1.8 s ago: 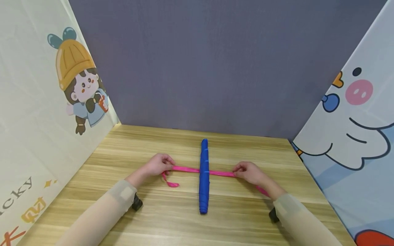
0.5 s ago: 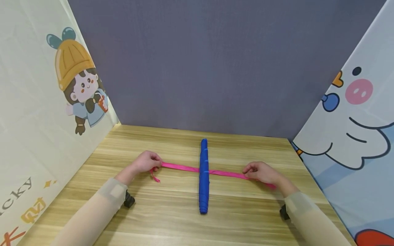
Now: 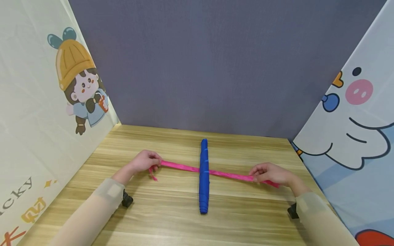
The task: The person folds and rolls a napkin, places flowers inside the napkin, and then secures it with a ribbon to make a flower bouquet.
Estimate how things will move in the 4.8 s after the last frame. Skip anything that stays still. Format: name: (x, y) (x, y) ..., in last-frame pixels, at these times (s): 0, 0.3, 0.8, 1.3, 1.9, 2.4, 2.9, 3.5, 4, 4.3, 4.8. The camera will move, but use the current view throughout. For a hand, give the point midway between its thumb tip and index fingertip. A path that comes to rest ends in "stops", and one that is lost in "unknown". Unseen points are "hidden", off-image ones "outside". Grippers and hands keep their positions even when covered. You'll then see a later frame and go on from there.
pink ribbon: (199, 170) (199, 170) (199, 170) (199, 169) (199, 168) (201, 162) (206, 158) (206, 158) (207, 160) (207, 162) (206, 164)
left hand: (162, 163) (162, 161) (161, 156) (166, 147) (181, 141) (200, 142) (210, 149) (210, 149) (207, 148) (202, 145) (192, 144)
right hand: (254, 179) (259, 182) (261, 170) (252, 158) (237, 150) (220, 150) (210, 149) (212, 148) (214, 152) (220, 152) (228, 152)

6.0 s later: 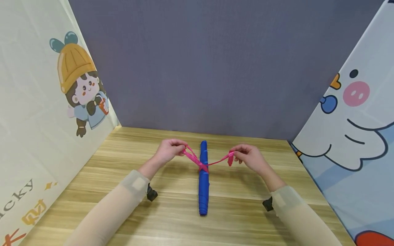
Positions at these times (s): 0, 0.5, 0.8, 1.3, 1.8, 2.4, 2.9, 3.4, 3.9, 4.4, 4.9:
left hand: (187, 146) (192, 148) (194, 150) (197, 147) (203, 151) (205, 152) (207, 152) (207, 161) (208, 167) stops
right hand: (234, 153) (229, 150) (226, 147) (224, 145) stops

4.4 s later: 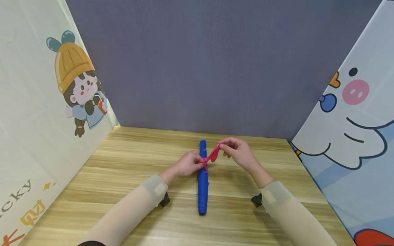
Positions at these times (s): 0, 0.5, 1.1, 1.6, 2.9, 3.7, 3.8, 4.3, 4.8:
left hand: (206, 167) (207, 165) (206, 168) (206, 164) (208, 169) (204, 163) (204, 164) (196, 163) (177, 165)
right hand: (221, 146) (221, 146) (221, 145) (220, 146) (222, 147) (223, 148) (223, 148) (230, 152) (237, 162)

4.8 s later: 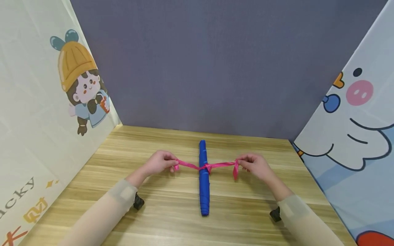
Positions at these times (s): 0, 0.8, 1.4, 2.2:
left hand: (179, 164) (172, 160) (186, 169) (185, 179)

